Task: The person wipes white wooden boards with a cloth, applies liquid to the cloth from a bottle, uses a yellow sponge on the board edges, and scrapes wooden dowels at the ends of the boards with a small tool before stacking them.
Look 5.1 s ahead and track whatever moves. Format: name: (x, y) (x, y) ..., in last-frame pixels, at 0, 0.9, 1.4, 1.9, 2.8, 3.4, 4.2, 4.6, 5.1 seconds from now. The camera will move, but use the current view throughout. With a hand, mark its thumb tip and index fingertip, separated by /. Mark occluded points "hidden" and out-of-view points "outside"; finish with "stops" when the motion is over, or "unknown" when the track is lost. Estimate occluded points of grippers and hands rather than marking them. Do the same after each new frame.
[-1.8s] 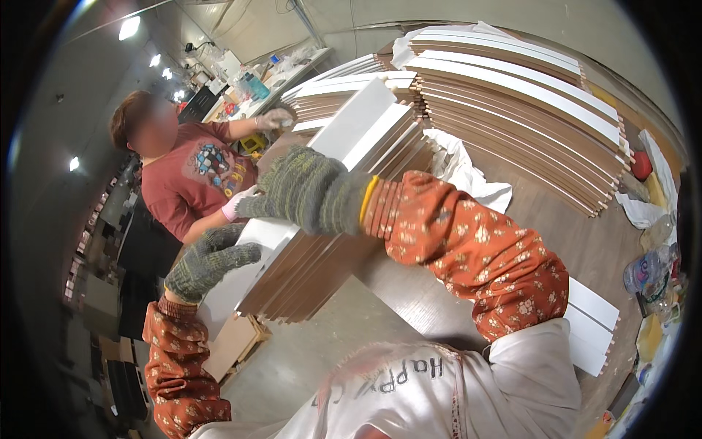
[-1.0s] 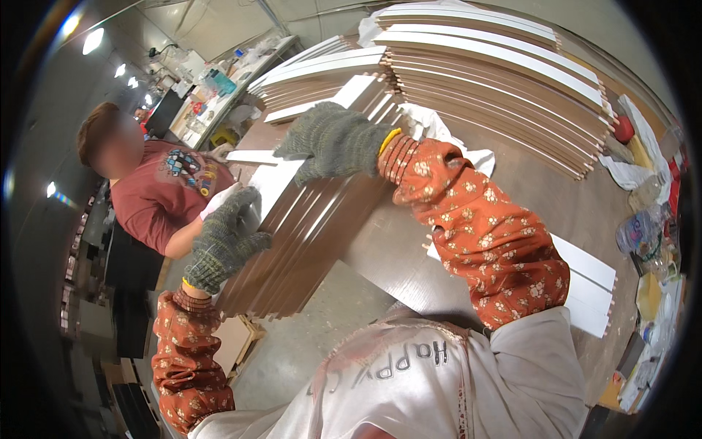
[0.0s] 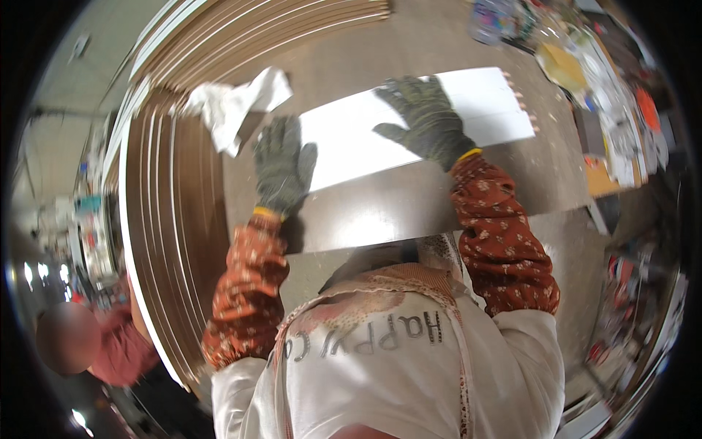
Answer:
white wooden board with dowels: (415, 151) (410, 159) (403, 176) (403, 176) (403, 176) (403, 176) (437, 179) (436, 184) (443, 196)
white wooden board with dowels: (406, 127) (395, 123) (395, 127) (403, 150) (396, 163) (387, 138) stops
white wooden board with dowels: (397, 102) (386, 98) (385, 103) (394, 124) (387, 136) (377, 111) stops
white wiping cloth: (236, 104) (218, 105) (301, 32) (322, 42) (226, 150) (289, 289) (512, 176) (459, 171) (526, 161)
left hand: (312, 151)/(295, 121) (252, 110)/(238, 108) (306, 42)/(295, 36) (319, 64)/(317, 50) (250, 196)/(245, 178) (296, 296)/(275, 274) (328, 245)/(308, 214) (345, 251)/(328, 226) (351, 285)/(334, 257)
right hand: (377, 129)/(381, 87) (460, 168)/(465, 128) (378, 118)/(387, 79) (394, 135)/(402, 97) (435, 198)/(395, 130) (322, 298)/(296, 242) (543, 167)/(550, 146) (468, 167)/(459, 143) (535, 172)/(542, 139)

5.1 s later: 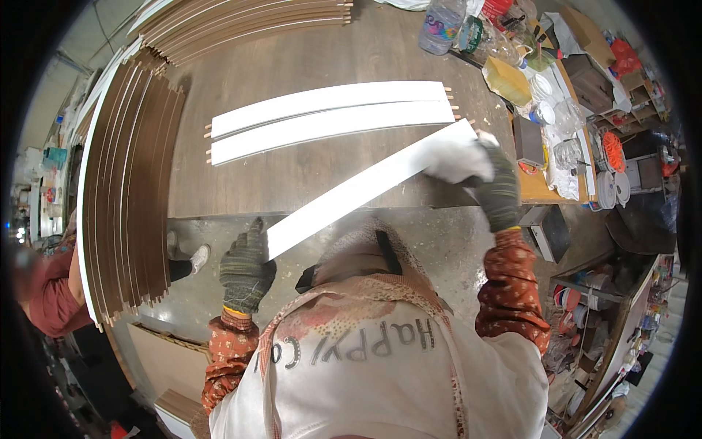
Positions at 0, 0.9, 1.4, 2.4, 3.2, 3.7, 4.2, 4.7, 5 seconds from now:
white wooden board with dowels: (367, 184) (201, 157) (241, 161) (304, 174) (316, 174) (312, 171) (317, 161) (342, 180) (359, 174)
white wiping cloth: (455, 159) (268, 190) (318, 172) (358, 43) (335, 64) (288, 181) outside (379, 52) (379, 52)
left hand: (268, 260)/(256, 227) (228, 314)/(226, 296) (230, 286)/(250, 280) (269, 307)/(276, 298) (270, 273)/(250, 251) (272, 257)/(262, 239) (252, 258)/(240, 247) (225, 251)/(209, 231) (224, 137)/(217, 99)
right hand: (464, 172)/(475, 141) (258, 210)/(252, 184) (291, 185)/(296, 149) (364, 44)/(372, 38) (357, 67)/(364, 45) (312, 167)/(295, 142) (385, 22)/outside (430, 140)/(425, 97) (461, 227)/(456, 205)

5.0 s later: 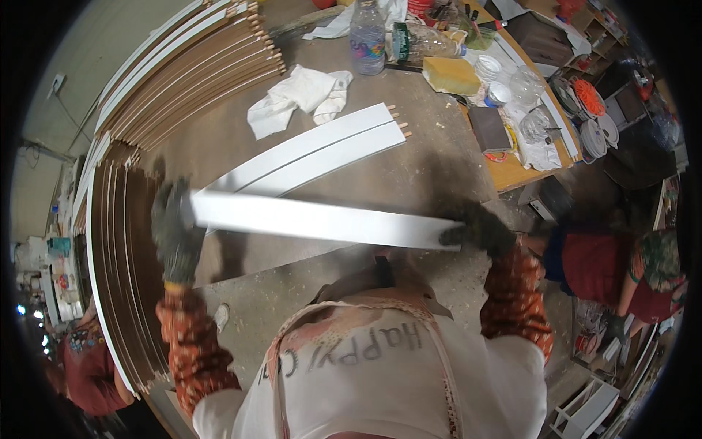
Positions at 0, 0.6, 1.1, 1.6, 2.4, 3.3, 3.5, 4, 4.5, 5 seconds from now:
white wooden board with dowels: (324, 222) (296, 199) (267, 196) (259, 196) (274, 205) (279, 210) (284, 217) (284, 222) (283, 216) (283, 214)
small metal scraper blade: hidden hidden hidden hidden (457, 172) (334, 287) (333, 290) (328, 296) (338, 289) (318, 291)
left hand: (203, 216)/(186, 186) (322, 272)/(308, 246) (273, 303)/(276, 291) (272, 311)/(278, 290) (286, 314)/(293, 295) (306, 302)/(294, 285) (304, 303)/(293, 285) stops
right hand: (439, 240)/(431, 218) (341, 304)/(340, 280) (504, 160)/(499, 139) (543, 128)/(543, 127) (469, 193)/(443, 183) (359, 315)/(345, 289) (355, 303)/(340, 293) (353, 310)/(337, 297) (357, 303)/(346, 290) (345, 296)/(325, 282)

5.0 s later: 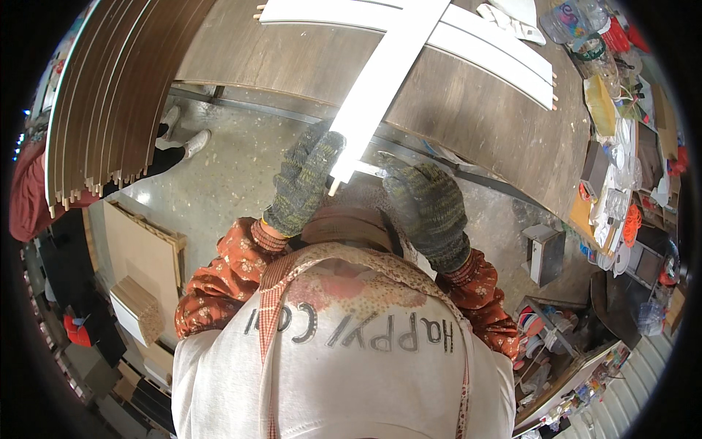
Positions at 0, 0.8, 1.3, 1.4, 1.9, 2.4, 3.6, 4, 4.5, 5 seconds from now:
white wooden board with dowels: (393, 60) (393, 57) (386, 58) (380, 58) (368, 66) (373, 60) (364, 56) (352, 67) (358, 59) (408, 134)
small metal scraper blade: (371, 170) (378, 175) (404, 143) (401, 137) (377, 117) (362, 132) (364, 84) (452, 56) (467, 73) (547, 179)
left hand: (331, 166)/(341, 139) (326, 168)/(339, 133) (318, 181)/(326, 144) (314, 186)/(318, 147) (303, 191)/(298, 155) (299, 192)/(299, 159) (258, 164)/(275, 162) (235, 173)/(247, 163) (299, 148)/(280, 97) (305, 174)/(319, 126)
right hand: (393, 196)/(391, 165) (401, 193)/(398, 165) (402, 170)/(402, 150) (415, 161)/(414, 133) (393, 145)/(390, 124) (373, 143)/(375, 117) (396, 90)/(387, 64) (464, 81)/(457, 57) (468, 104)/(475, 83) (536, 198)/(547, 185)

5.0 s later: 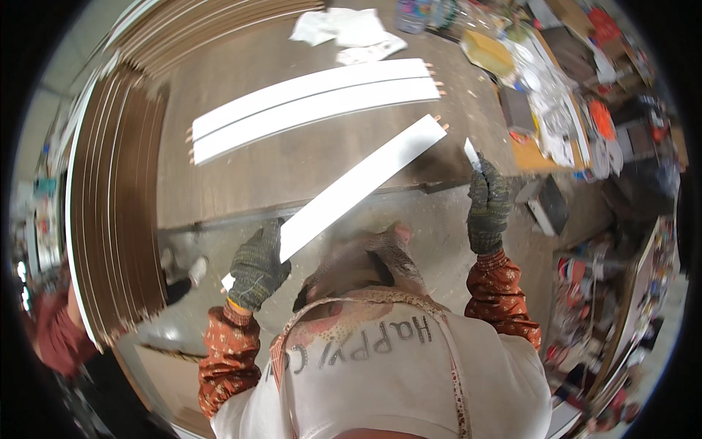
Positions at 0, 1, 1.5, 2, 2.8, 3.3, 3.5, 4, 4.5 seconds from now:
white wooden board with dowels: (346, 192) (341, 194) (343, 196) (338, 190) (316, 194) (326, 171) (319, 174) (296, 227) (301, 170)
small metal scraper blade: (473, 155) (446, 162) (467, 143) (443, 143) hidden hidden hidden hidden hidden
yellow sponge: (488, 53) (488, 53) (488, 53) (488, 53) (488, 53) (488, 53) (488, 53) (471, 52) (495, 30)
left hand: (285, 263)/(276, 222) (271, 259)/(279, 225) (273, 265)/(281, 229) (276, 275)/(282, 238) (291, 277)/(285, 257) (333, 276)/(325, 247) (342, 281)/(328, 251) (343, 313)/(319, 296) (326, 284)/(305, 256)
right hand: (473, 176)/(475, 159) (463, 178)/(464, 163) (465, 167)/(470, 148) (440, 173)/(445, 146) (558, 137)/(555, 127) (566, 123)/(566, 116) (540, 88)/(541, 74) (485, 69)/(478, 41) (497, 50)/(499, 15)

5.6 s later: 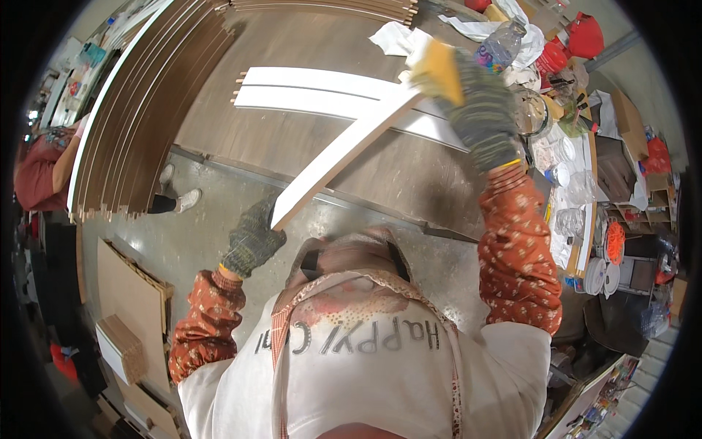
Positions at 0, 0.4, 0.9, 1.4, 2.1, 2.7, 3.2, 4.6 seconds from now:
white wooden board with dowels: (342, 151) (345, 143) (350, 136) (343, 143) (344, 143) (372, 140) (348, 160) (362, 153)
yellow sponge: (437, 71) (437, 97) (392, 131) (364, 138) (364, 139) (290, 199) (310, 185) (525, 132)
left hand: (274, 230)/(278, 198) (315, 187)/(315, 150) (263, 209)/(261, 189) (265, 213)/(264, 188) (269, 209)/(265, 186) (276, 229)/(260, 205) (252, 238)/(244, 221) (266, 218)/(237, 175)
right hand: (431, 94)/(457, 55) (431, 115)/(460, 79) (390, 154)/(412, 108) (364, 167)/(366, 129) (373, 162)/(379, 112) (328, 200)/(315, 160) (346, 190)/(336, 149) (519, 149)/(548, 124)

